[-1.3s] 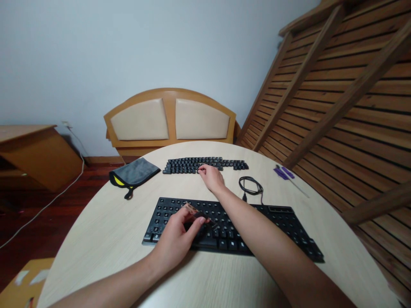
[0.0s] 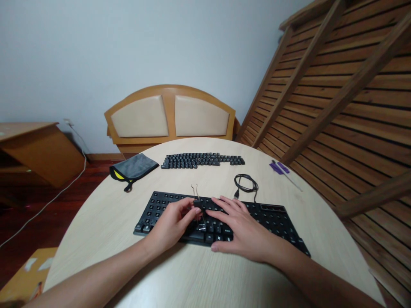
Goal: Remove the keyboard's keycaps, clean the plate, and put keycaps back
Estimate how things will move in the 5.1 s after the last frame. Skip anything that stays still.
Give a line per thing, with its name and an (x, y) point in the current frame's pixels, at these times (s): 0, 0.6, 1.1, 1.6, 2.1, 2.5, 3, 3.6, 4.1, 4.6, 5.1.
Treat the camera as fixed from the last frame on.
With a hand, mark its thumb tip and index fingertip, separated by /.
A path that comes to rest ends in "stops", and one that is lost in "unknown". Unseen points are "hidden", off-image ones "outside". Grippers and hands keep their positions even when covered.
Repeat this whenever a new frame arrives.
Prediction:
black keycap: (202, 228) (202, 227) (203, 227) (202, 223) (207, 219) (207, 218) (210, 217) (218, 205) (213, 211) stops
left hand: (201, 208)/(202, 213) (202, 215)/(197, 223) (200, 211)/(197, 217) (198, 206)/(194, 213) (201, 212)/(197, 215) (201, 212)/(200, 217) (203, 215)/(202, 222) (199, 211)/(198, 214) stops
right hand: (212, 251)/(205, 213) (206, 233)/(203, 226) (206, 232)/(204, 226) (206, 227)/(202, 221) (210, 222)/(205, 216) (210, 222)/(204, 214) (211, 220)/(203, 217) (217, 211)/(215, 201) (219, 215)/(206, 212) (217, 215)/(211, 212) (215, 219)/(211, 213)

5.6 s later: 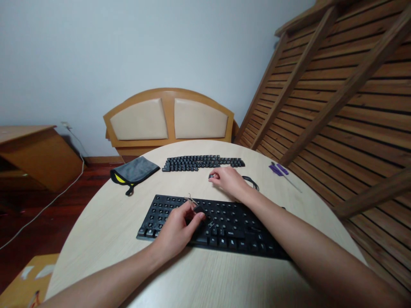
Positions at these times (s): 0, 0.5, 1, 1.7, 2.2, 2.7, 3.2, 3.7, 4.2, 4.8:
wire keycap puller with black handle: (199, 210) (199, 211) (200, 210) (201, 209) (212, 225) (204, 211) stops
black keycap: (211, 175) (202, 168) stops
black keycap: hidden hidden hidden (211, 230) (210, 231) (210, 231) (210, 231) (208, 232) (211, 176) (207, 167)
left hand: (203, 213)/(200, 219) (203, 213)/(200, 219) (203, 213)/(199, 220) (204, 213)/(203, 222) (213, 229)/(214, 233) (208, 217)/(207, 222) (208, 216)/(202, 221) stops
right hand: (211, 180)/(210, 178) (206, 170)/(202, 168) (203, 170)/(200, 166) (222, 250)/(214, 224) (216, 244)/(214, 230) (213, 233)/(212, 229) (212, 237)/(209, 228) (207, 237)/(205, 231) (212, 180)/(208, 177) (210, 170)/(206, 168)

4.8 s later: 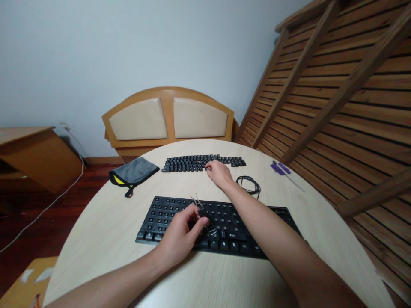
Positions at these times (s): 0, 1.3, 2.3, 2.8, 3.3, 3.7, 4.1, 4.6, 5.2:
wire keycap puller with black handle: (202, 213) (204, 214) (209, 219) (205, 213) (202, 218) (205, 227) (203, 225) (203, 221) (203, 221)
black keycap: hidden (213, 235) (213, 235) (215, 229) (215, 225) (218, 227) (218, 217) (221, 186) (210, 168)
left hand: (206, 217)/(203, 223) (209, 219)/(207, 224) (211, 225)/(208, 232) (209, 220)/(207, 225) (209, 221)/(207, 229) (212, 228)/(212, 233) (212, 227)/(214, 231) (210, 221)/(212, 225) (208, 222)/(212, 225)
right hand: (210, 170)/(206, 168) (225, 258)/(212, 211) (215, 248)/(215, 237) (215, 236)/(214, 229) (219, 230)/(212, 224) (216, 230)/(215, 228) (216, 230)/(212, 214) (218, 192)/(217, 187) (212, 171)/(209, 168)

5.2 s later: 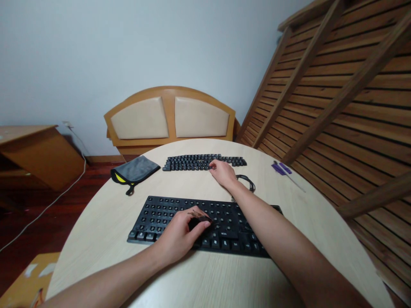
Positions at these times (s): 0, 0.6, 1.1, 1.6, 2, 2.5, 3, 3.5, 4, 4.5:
wire keycap puller with black handle: (204, 219) (203, 219) (201, 217) (201, 216) (201, 216) (198, 215) (199, 217) (198, 220) (191, 212) (194, 209)
wide black keycap: (228, 234) (228, 234) (228, 234) (228, 234) (228, 234) (228, 234) (228, 234) (223, 235) (224, 229) (223, 191)
left hand: (209, 220)/(212, 224) (209, 220)/(212, 224) (207, 219)/(205, 224) (204, 223)/(197, 229) (204, 223)/(198, 229) (206, 223)/(203, 207) (204, 222)/(206, 222) (202, 224)/(203, 222) (198, 214)/(199, 214) (200, 210)/(202, 210)
right hand: (212, 170)/(209, 167) (213, 169)/(210, 166) (232, 250)/(213, 211) (217, 261)/(207, 217) (213, 257)/(208, 229) (213, 256)/(211, 232) (213, 248)/(212, 235) (213, 241)/(212, 238) (213, 234)/(209, 228) (220, 191)/(218, 191)

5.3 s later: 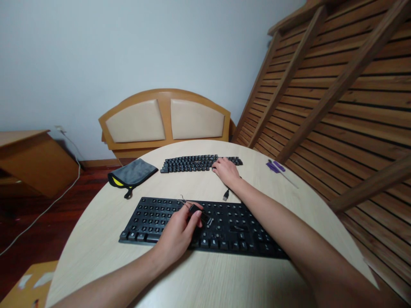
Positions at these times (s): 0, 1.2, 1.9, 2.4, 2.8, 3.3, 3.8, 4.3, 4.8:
black keyboard: (203, 225) (203, 225) (185, 227) (183, 228) stops
wire keycap puller with black handle: (194, 210) (195, 210) (195, 214) (200, 222) (205, 235) (205, 227) (201, 224) (198, 220) (196, 211)
black keycap: hidden hidden (211, 239) (211, 239) (212, 239) (213, 239) (215, 238) (217, 238) (226, 202)
left hand: (199, 210)/(202, 210) (199, 209)/(202, 210) (201, 216)/(201, 212) (205, 224)/(207, 225) (208, 237)/(212, 238) (208, 232)/(213, 234) (205, 227)/(208, 236) (203, 223)/(207, 228) (201, 212)/(204, 215)
right hand: (213, 170)/(213, 169) (247, 244)/(228, 200) (225, 258)/(210, 213) (231, 266)/(213, 215) (217, 256)/(214, 238) (214, 248)/(211, 237) (214, 244)/(213, 245) (215, 244)/(216, 244) (226, 204)/(224, 203)

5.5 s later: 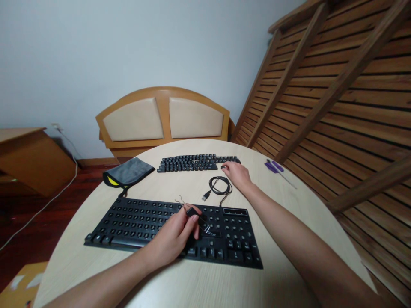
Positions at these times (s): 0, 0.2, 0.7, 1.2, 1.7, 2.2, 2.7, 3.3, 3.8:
black keyboard: (177, 228) (177, 228) (177, 228) (159, 233) stops
wire keycap puller with black handle: (192, 212) (192, 213) (193, 213) (196, 226) (198, 229) (196, 228) (192, 221) (193, 216) (194, 218)
black keycap: hidden hidden hidden hidden (213, 248) (212, 246) (213, 243) (234, 179) (230, 166)
left hand: (197, 214)/(200, 217) (197, 214)/(200, 217) (198, 216)/(201, 217) (202, 230)/(205, 227) (204, 235)/(206, 240) (203, 232)/(206, 234) (199, 222)/(202, 227) (198, 215)/(203, 217) (199, 217)/(204, 220)
right hand: (224, 169)/(222, 166) (225, 169)/(223, 166) (235, 233)/(222, 191) (222, 278)/(205, 217) (214, 272)/(210, 239) (211, 257)/(212, 254) (213, 256)/(214, 252) (234, 181)/(234, 180) (230, 169)/(230, 166)

